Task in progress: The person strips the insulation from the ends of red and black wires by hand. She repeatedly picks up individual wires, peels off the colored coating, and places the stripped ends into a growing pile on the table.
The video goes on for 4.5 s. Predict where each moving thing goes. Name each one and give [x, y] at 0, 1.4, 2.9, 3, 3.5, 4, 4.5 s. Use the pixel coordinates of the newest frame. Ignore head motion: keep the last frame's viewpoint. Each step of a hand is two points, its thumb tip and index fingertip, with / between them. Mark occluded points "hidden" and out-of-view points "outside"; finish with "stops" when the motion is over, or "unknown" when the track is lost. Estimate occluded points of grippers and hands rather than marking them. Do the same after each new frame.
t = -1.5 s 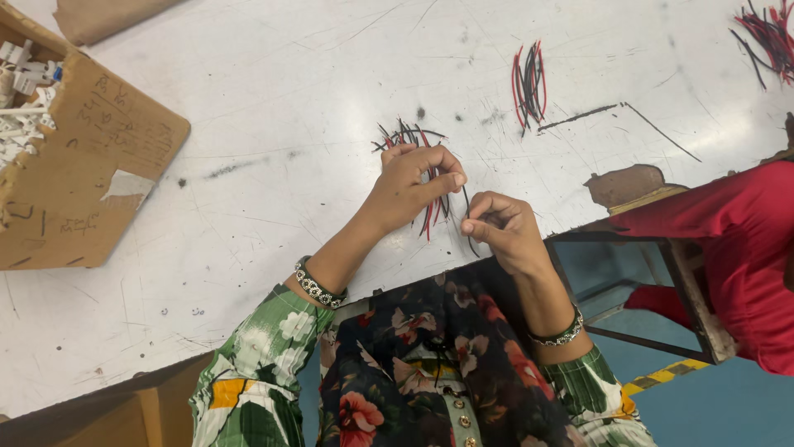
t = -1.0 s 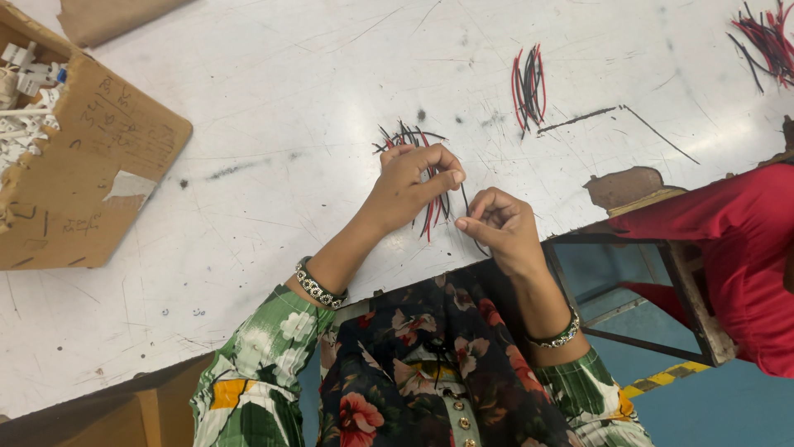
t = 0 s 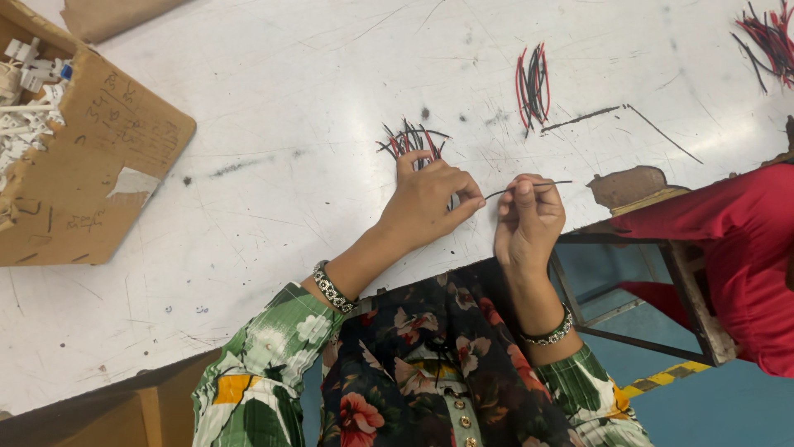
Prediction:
short black wire: [526, 184] [536, 170] [513, 159] [532, 170] [509, 159] [514, 158] [530, 168]
left hand: [481, 204]/[471, 203] [489, 212]/[488, 205] [486, 207]/[483, 200] stops
right hand: [526, 182]/[523, 183] [507, 192]/[504, 175] [501, 189]/[499, 174] [500, 188]/[496, 176] [499, 189]/[501, 176] [497, 189]/[501, 177] [495, 189]/[500, 183]

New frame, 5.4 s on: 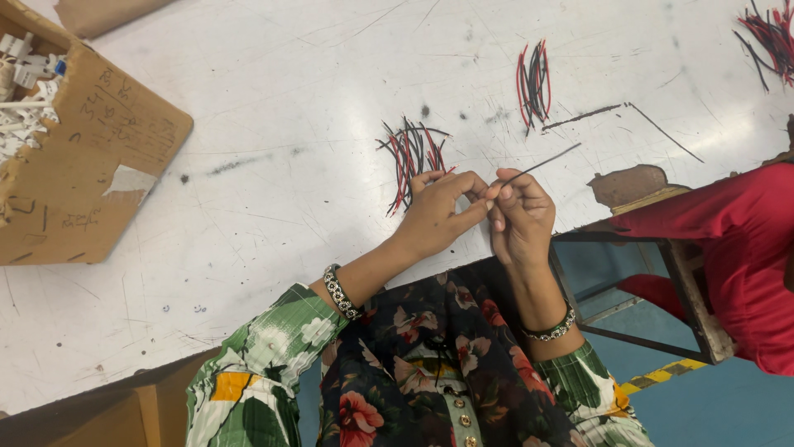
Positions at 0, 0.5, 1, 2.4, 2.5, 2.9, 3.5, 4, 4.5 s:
short black wire: [535, 166] [519, 163] [532, 170] [577, 166] [592, 146] [591, 116] [565, 106] [540, 98] [540, 98]
right hand: [506, 189]/[501, 175] [504, 189]/[502, 172] [506, 190]/[506, 172] [544, 177]/[539, 173] [565, 171]/[561, 172] [579, 129]/[586, 125] [538, 107]/[551, 104] [450, 133]/[456, 118] [434, 143]/[443, 132]

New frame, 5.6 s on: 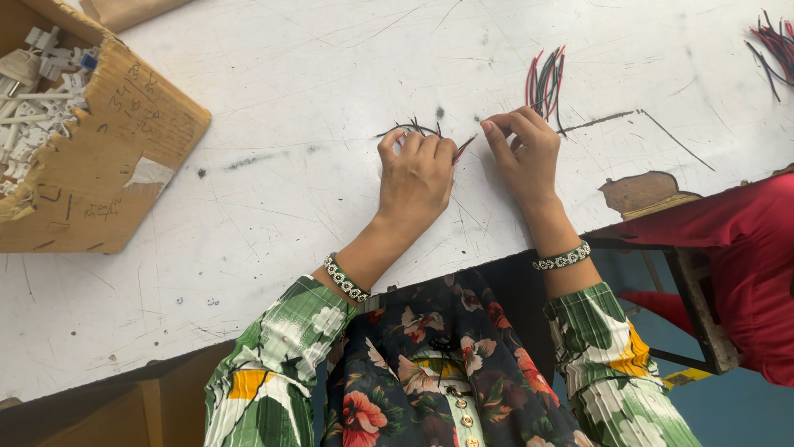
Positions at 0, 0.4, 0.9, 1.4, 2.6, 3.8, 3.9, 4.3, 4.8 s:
short red wire: hidden [436, 161] [464, 186] [469, 198] [470, 198] [472, 214] stops
left hand: [449, 161]/[449, 151] [458, 145]/[459, 140] [460, 137]/[458, 137] [469, 153]/[468, 151] [466, 163]/[469, 166] [467, 159]/[466, 167] [467, 161]/[466, 168] stops
right hand: [484, 121]/[489, 124] [494, 116]/[496, 123] [478, 168]/[456, 172] [477, 177]/[464, 178] [477, 194]/[464, 202] [477, 205]/[466, 203] [474, 204]/[469, 202] [468, 213]/[473, 213] [461, 211]/[476, 211]

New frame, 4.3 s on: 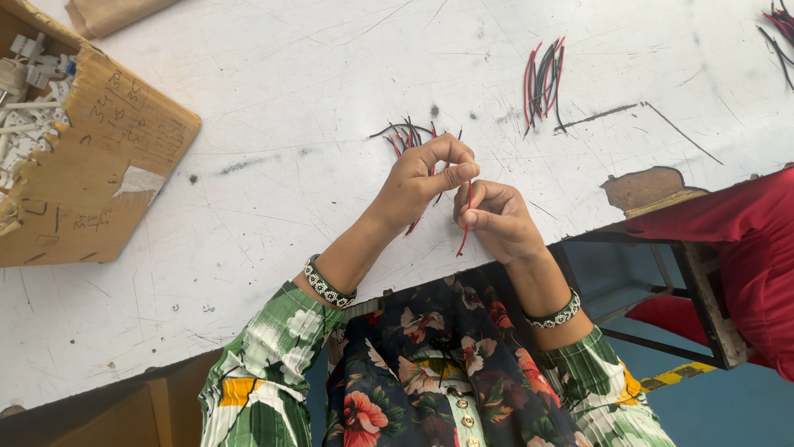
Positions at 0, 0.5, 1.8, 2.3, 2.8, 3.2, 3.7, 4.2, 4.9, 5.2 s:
short red wire: [468, 214] [467, 214] [470, 209] [475, 222] [538, 168] [535, 170] [535, 170] [532, 160] [531, 152] [522, 144]
left hand: [470, 169]/[467, 177] [468, 164]/[467, 175] [464, 159]/[464, 168] [464, 159]/[464, 167] [490, 201]/[478, 194] [494, 200]/[479, 182] [490, 187]/[478, 185] [492, 199]/[481, 193] [489, 195]/[482, 187] [492, 198]/[484, 193]
right hand: [468, 215]/[473, 214] [461, 213]/[476, 212] [476, 213]/[462, 220] [468, 225]/[481, 224] [542, 163]/[538, 169] [538, 167]/[534, 171] [527, 179]/[527, 170] [505, 181]/[504, 167] [504, 181]/[502, 161] [506, 180]/[507, 168]

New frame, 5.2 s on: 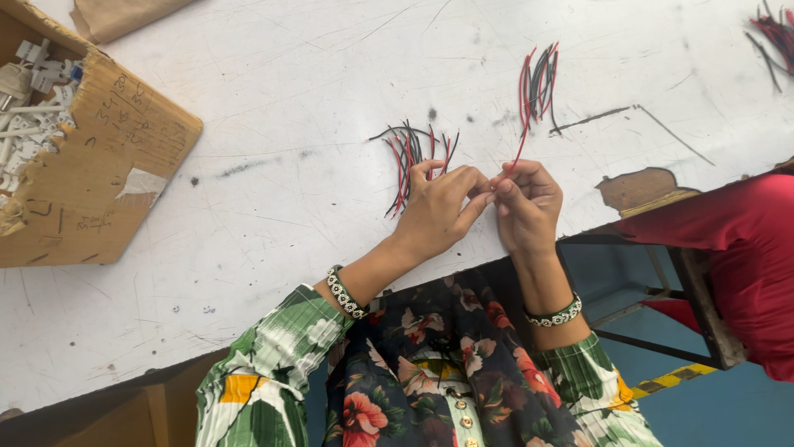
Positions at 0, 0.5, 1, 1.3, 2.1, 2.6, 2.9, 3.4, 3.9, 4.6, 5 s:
short red wire: [521, 144] [535, 156] [527, 153] [547, 154] [581, 94] stops
short black wire: [403, 128] [403, 128] [403, 128] [403, 128] [416, 127] [412, 116] [483, 111] [542, 180] [540, 177] [524, 144] [524, 151]
left hand: [491, 198]/[483, 194] [493, 201]/[488, 195] [493, 200]/[487, 194] [492, 193]/[484, 191] [392, 127]/[386, 122] [385, 126]/[374, 129] [438, 135]/[432, 133] [481, 170]/[475, 173] [489, 187]/[482, 187] [493, 192]/[488, 191] [493, 191]/[493, 186]
right hand: [505, 180]/[506, 168] [507, 180]/[514, 171] [504, 178]/[506, 171] [518, 175]/[514, 163] [576, 114]/[586, 107] [513, 168]/[511, 164] [503, 178]/[496, 171] [524, 177]/[524, 171] [511, 178]/[518, 171] [504, 180]/[507, 161] [506, 178]/[504, 163]

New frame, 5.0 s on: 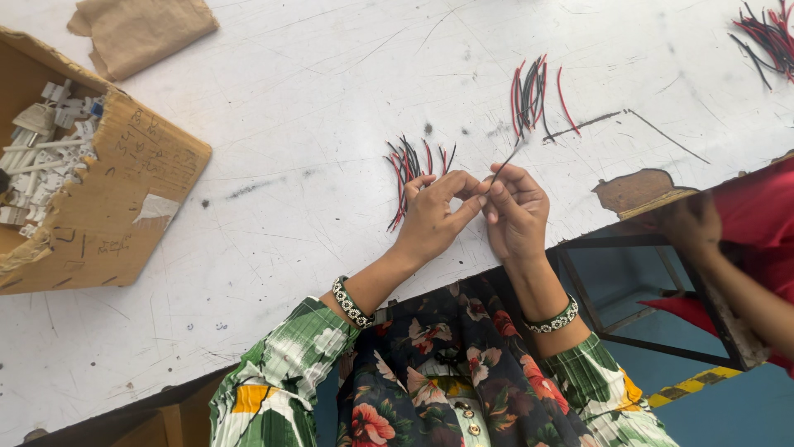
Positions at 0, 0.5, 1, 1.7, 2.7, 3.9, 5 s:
short black wire: [509, 159] [506, 156] [521, 158] [522, 168] [461, 207] [461, 207] [483, 224]
left hand: [484, 200]/[484, 195] [484, 202]/[482, 200] [484, 203]/[481, 203] [486, 207]/[481, 205] [466, 174]/[471, 165] [456, 168]/[454, 171] [479, 197]/[479, 202]
right hand: [496, 186]/[494, 172] [497, 184]/[492, 173] [505, 179]/[502, 168] [516, 184]/[507, 167] [465, 209]/[456, 215] [468, 206]/[457, 216] [490, 207]/[479, 217]

